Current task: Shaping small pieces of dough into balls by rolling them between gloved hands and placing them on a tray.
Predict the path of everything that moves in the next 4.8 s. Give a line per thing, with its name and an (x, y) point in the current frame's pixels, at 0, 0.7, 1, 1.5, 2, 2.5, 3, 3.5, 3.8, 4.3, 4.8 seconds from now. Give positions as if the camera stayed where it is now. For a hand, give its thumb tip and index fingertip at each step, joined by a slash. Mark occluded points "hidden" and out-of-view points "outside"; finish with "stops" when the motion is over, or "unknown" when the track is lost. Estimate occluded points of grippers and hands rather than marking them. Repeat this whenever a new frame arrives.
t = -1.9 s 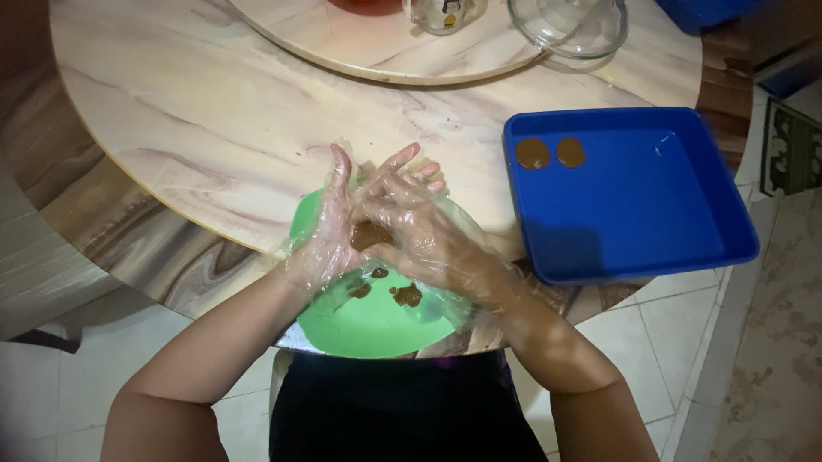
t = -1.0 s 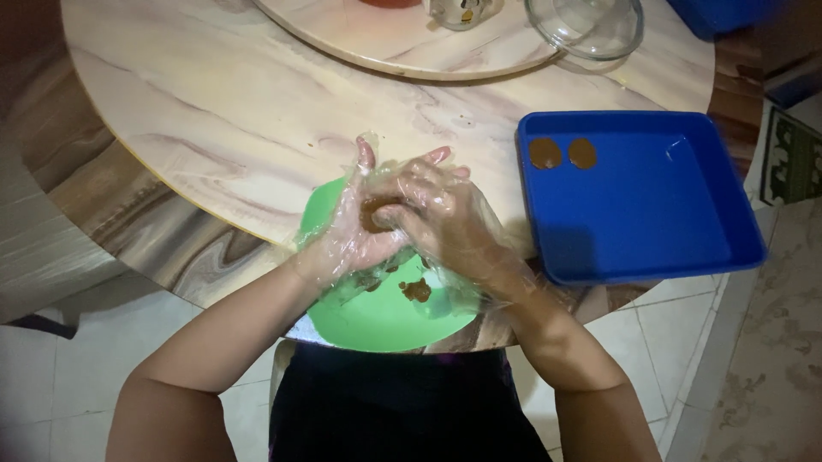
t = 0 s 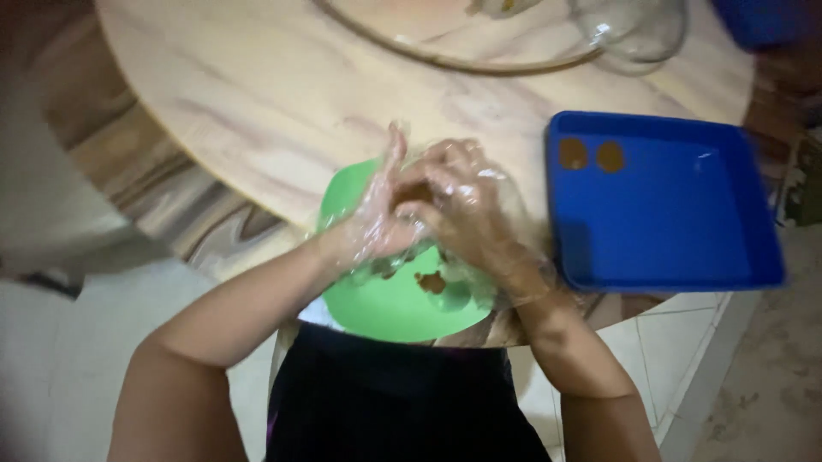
brown dough piece: (414, 195) (399, 200) (412, 200) (421, 187) (417, 199) (676, 143) (649, 163) (643, 153) stops
brown dough piece: hidden hidden hidden hidden hidden (433, 231) (433, 231) (433, 231) (433, 231) (433, 231) (424, 211)
left hand: (383, 119)/(454, 154) (424, 139)/(409, 145) (435, 154)/(429, 135) (394, 117)/(468, 139) (386, 120)/(468, 137) (333, 92)/(414, 83) (333, 92)/(408, 83) (336, 93)/(407, 86) (335, 92)/(407, 86) (326, 94)/(402, 80) (330, 86)/(406, 76)
right hand: (388, 213)/(403, 174) (469, 204)/(496, 169) (398, 215)/(400, 180) (411, 195)/(419, 185) (403, 208)/(406, 167) (677, 134)/(685, 124) (662, 155)/(654, 146) (654, 148)/(658, 132) (631, 159)/(637, 135) (639, 157)/(644, 131) (418, 245)/(417, 211)

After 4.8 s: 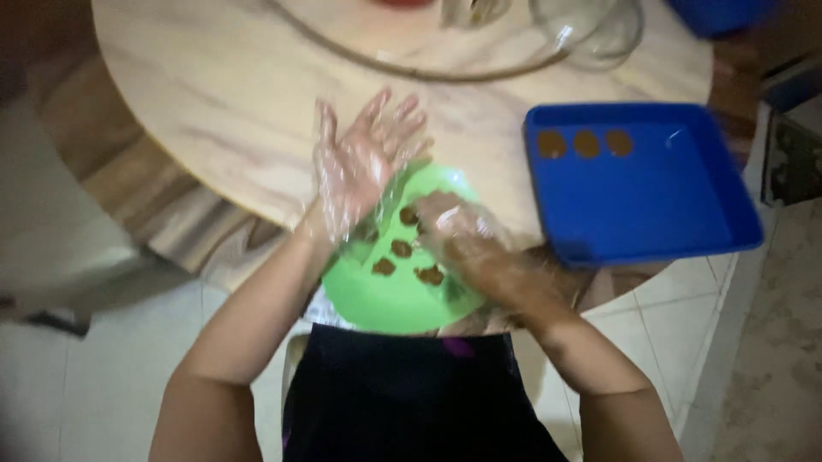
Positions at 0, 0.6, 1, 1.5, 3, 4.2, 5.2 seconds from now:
brown dough piece: (417, 208) (401, 181) (412, 177) hidden hidden hidden hidden
left hand: (322, 102)/(389, 88) (326, 102)/(398, 93) (346, 112)/(415, 111) (402, 116)/(459, 114) (384, 104)/(467, 144) (382, 111)/(446, 134) (377, 106)/(445, 125)
right hand: (414, 242)/(411, 211) (393, 201)/(383, 183) (399, 186)/(388, 168) (450, 175)/(473, 160) (401, 187)/(379, 171) (392, 182)/(381, 165) (393, 197)/(375, 175)

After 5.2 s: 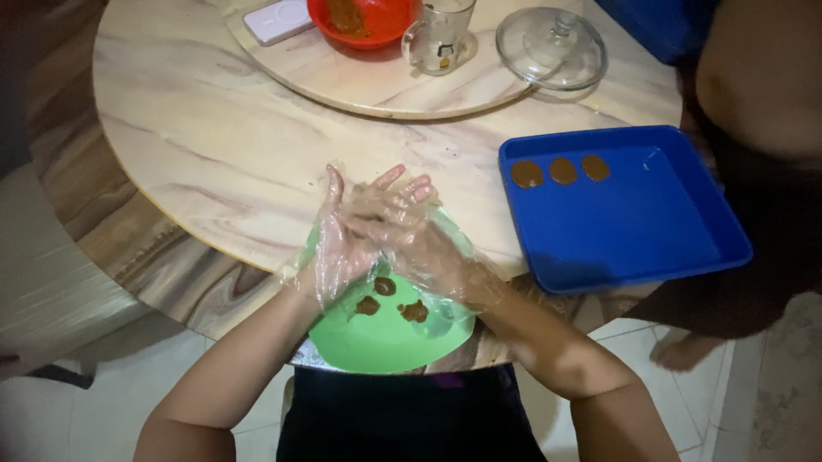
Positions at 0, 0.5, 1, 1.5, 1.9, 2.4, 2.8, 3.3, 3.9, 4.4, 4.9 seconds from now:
brown dough piece: hidden (364, 232) (364, 229) (365, 226) (365, 224) (364, 244) (401, 271) (385, 319) (364, 380) (361, 320) (358, 315)
left hand: (337, 155)/(408, 166) (335, 169)/(411, 171) (372, 186)/(388, 179) (337, 163)/(418, 160) (332, 182)/(402, 172) (316, 175)/(386, 168) (288, 187)/(372, 166) (284, 310)/(370, 253) (288, 332)/(369, 274) (309, 276)/(379, 239) (307, 259)/(384, 236)
right hand: (361, 238)/(343, 218) (368, 224)/(346, 214) (349, 241)/(347, 218) (372, 233)/(353, 210) (357, 238)/(342, 219) (382, 242)/(351, 234) (397, 276)/(385, 267) (377, 359)/(340, 361) (344, 416)/(341, 388) (374, 324)/(362, 323) (335, 318)/(339, 312)

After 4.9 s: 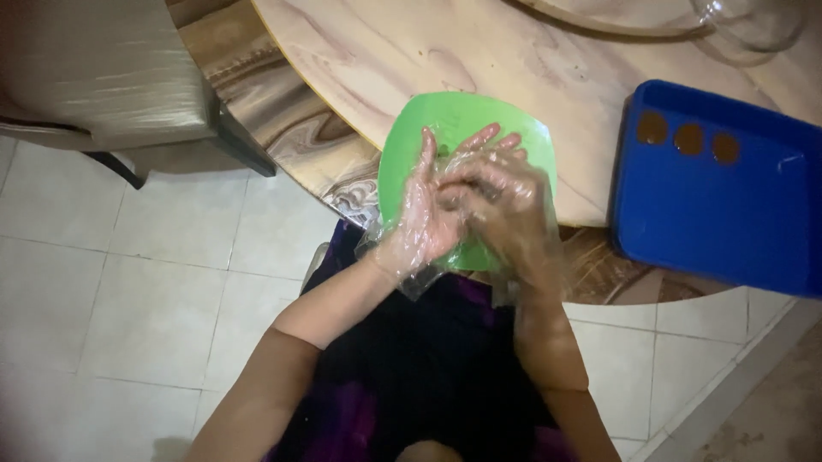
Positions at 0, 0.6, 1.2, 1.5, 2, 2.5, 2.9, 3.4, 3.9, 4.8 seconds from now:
brown dough piece: (451, 195) (438, 207) (445, 204) (443, 205) (437, 212) (462, 223) (481, 162) (463, 107) (497, 111) (475, 122)
left hand: (422, 120)/(497, 129) (403, 141)/(480, 132) (405, 139)/(489, 129) (401, 148)/(481, 134) (393, 147)/(478, 126) (438, 135)/(505, 163) (444, 87)/(522, 109) (433, 39)/(504, 65) (449, 37)/(518, 82) (422, 39)/(499, 58)
right hand: (433, 188)/(438, 184) (460, 219)/(456, 204) (427, 233)/(424, 193) (467, 238)/(468, 213) (421, 262)/(420, 212) (462, 237)/(460, 194) (452, 172)/(461, 164) (460, 111)/(461, 101) (460, 123)/(467, 107) (454, 137)/(454, 100)

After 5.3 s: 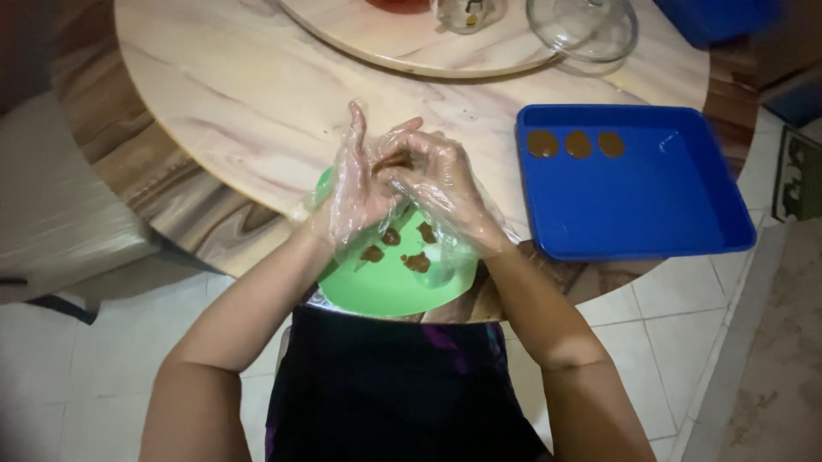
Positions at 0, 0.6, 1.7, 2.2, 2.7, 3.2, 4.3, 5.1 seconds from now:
brown dough piece: (393, 162) (372, 165) (385, 161) (398, 164) (392, 177) (380, 164) (380, 157) (396, 167)
left hand: (346, 122)/(410, 133) (375, 91)/(429, 126) (347, 113)/(425, 139) (355, 113)/(430, 133) (354, 124)/(420, 144) (341, 118)/(414, 132) (334, 118)/(411, 117) (337, 110)/(423, 124)
right hand: (365, 181)/(367, 160) (365, 174)/(355, 149) (370, 176)/(373, 148) (385, 155)/(385, 147) (374, 169)/(382, 163) (372, 176)/(370, 152) (372, 174)/(366, 152) (365, 186)/(365, 158)

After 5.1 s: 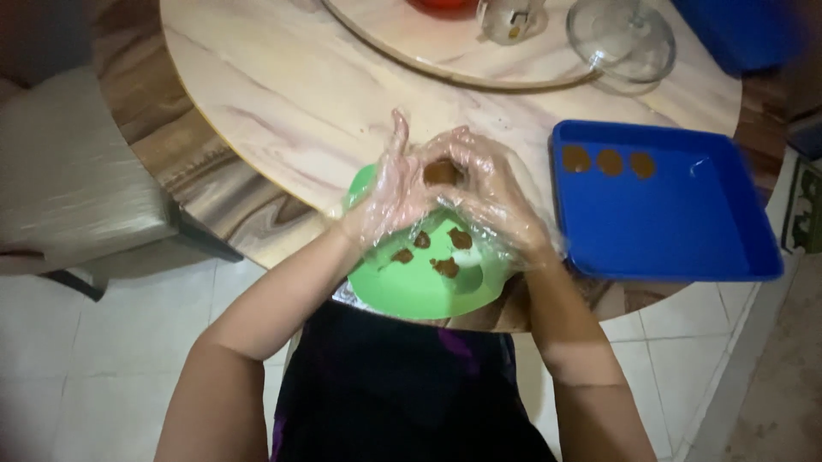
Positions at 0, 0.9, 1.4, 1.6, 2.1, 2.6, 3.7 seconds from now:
brown dough piece: (441, 172) (418, 190) (417, 187) (431, 174) (432, 168) (441, 150) hidden
left hand: (386, 111)/(466, 131) (374, 114)/(452, 119) (385, 114)/(455, 128) (394, 113)/(476, 138) (405, 119)/(451, 143) (401, 121)/(472, 139) (387, 116)/(434, 145)
right hand: (411, 189)/(414, 161) (419, 178)/(409, 172) (414, 181)/(414, 179) (434, 166)/(436, 155) (404, 178)/(415, 155) (441, 157)/(434, 157) (423, 169)/(427, 160)

